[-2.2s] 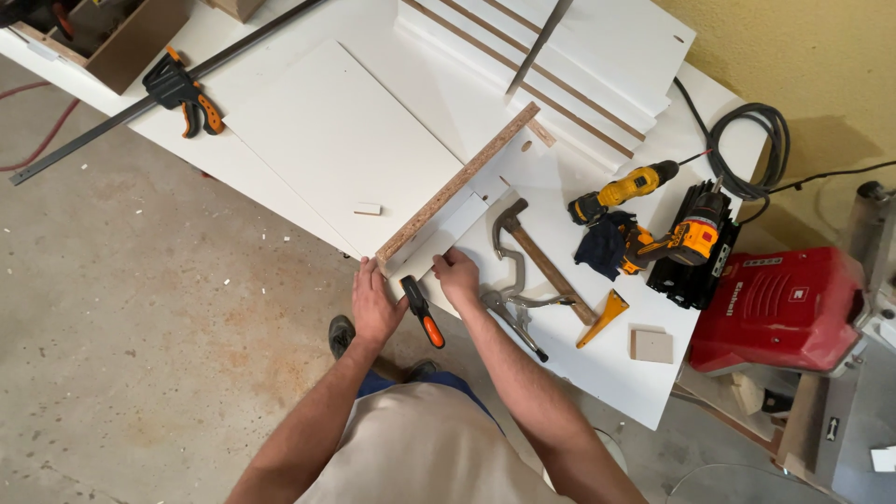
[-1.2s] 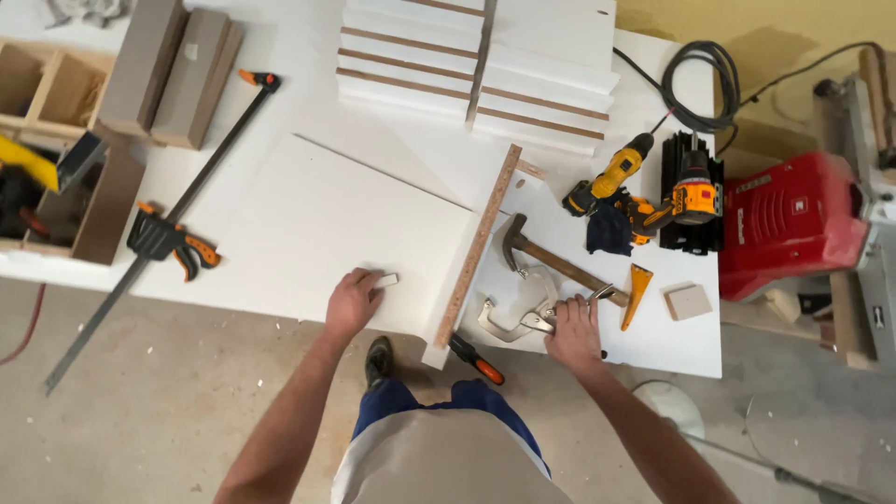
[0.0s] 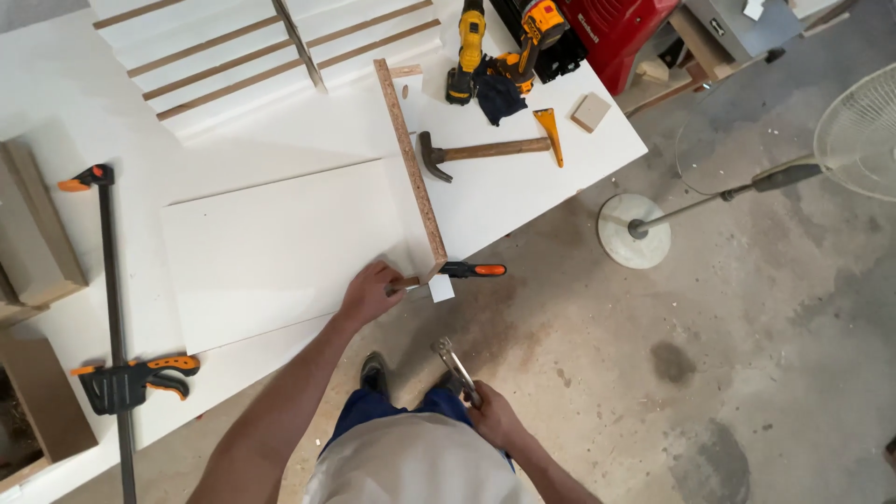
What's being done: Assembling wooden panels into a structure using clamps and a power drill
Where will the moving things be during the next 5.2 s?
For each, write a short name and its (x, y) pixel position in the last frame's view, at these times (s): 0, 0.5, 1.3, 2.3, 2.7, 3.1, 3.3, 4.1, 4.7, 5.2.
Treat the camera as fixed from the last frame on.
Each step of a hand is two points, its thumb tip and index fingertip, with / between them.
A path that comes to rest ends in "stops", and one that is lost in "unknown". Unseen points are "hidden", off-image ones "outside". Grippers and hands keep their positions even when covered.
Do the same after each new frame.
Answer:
metal locking C-clamp pliers: (458, 371) (422, 328) (421, 315) stops
left hand: (402, 290)/(401, 282) (400, 291)/(390, 288) (398, 284)/(390, 288) (403, 285)/(396, 283) (405, 288)/(396, 284) (404, 287)/(396, 285) (404, 288)/(396, 284) (356, 321)/(352, 301) (7, 440)/(6, 438) (22, 412)/(38, 412)
right hand: (472, 407)/(466, 394) (423, 367)/(426, 357) (420, 347)/(427, 340) (419, 345)/(425, 335) (419, 343)/(427, 341) (419, 341)/(426, 341) (419, 340)/(427, 342) (439, 350)/(448, 338) (377, 367)/(378, 374) (360, 362)/(362, 371)

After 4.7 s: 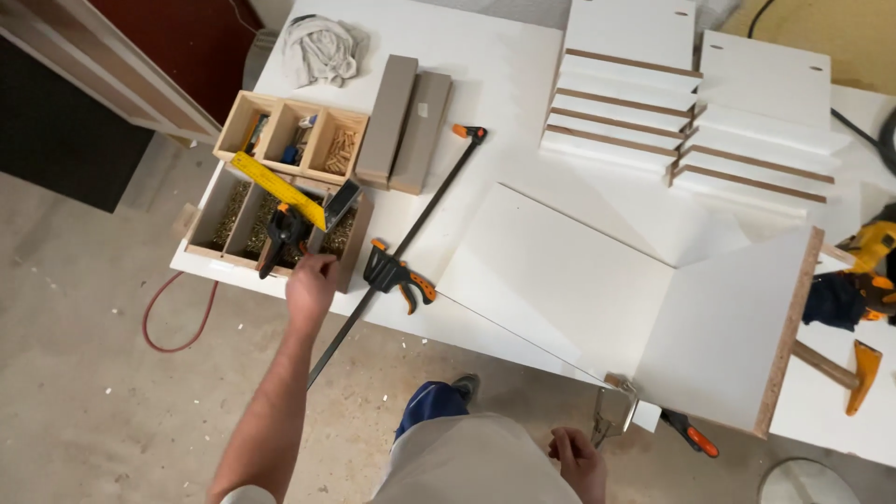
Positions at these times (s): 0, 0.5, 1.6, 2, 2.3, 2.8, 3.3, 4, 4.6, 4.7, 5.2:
yellow cordless drill with long bit: (871, 244) (871, 244) (871, 244) (871, 244) (871, 244) (871, 244) (871, 244) (871, 244) (870, 252) (868, 249) outside
left hand: (335, 264)/(334, 261) (337, 247)/(338, 252) (321, 255)/(292, 220) (300, 253)/(293, 230) (333, 264)/(336, 270) (329, 261)/(338, 260) (392, 298)/(396, 287) outside outside outside/(766, 499) (812, 502)/(802, 495)
right hand: (561, 435)/(555, 440) (561, 423)/(554, 429) (555, 414)/(550, 419) (546, 415)/(541, 422) (546, 414)/(541, 420) (557, 427)/(550, 433) (583, 446)/(578, 452) outside (818, 274)/(858, 260) (854, 253)/(858, 239) outside

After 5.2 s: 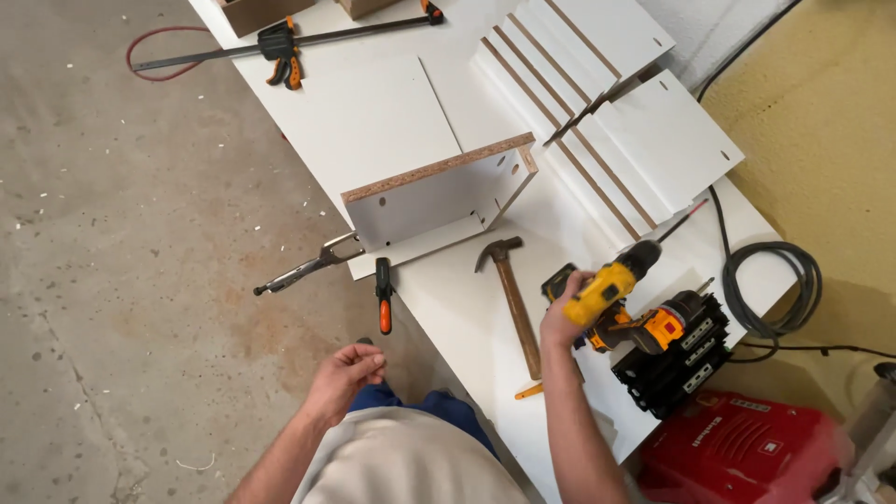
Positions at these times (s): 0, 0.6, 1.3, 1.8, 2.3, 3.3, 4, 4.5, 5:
yellow cordless drill with long bit: (602, 291) (522, 406) (454, 337) (389, 245) (384, 229) stops
small screw: hidden (386, 300) (394, 267) (389, 246) (392, 246) hidden hidden hidden hidden
left hand: (380, 359)/(380, 354) (377, 290)/(382, 292) (390, 262)/(393, 263) (388, 260)/(393, 249) (389, 259)/(394, 246) (371, 245)/(364, 239) stops
right hand: (579, 278)/(609, 275) (500, 422)/(495, 405) (455, 351)/(460, 345) (408, 281)/(426, 274) (405, 263)/(424, 259) (406, 255)/(421, 255) stops

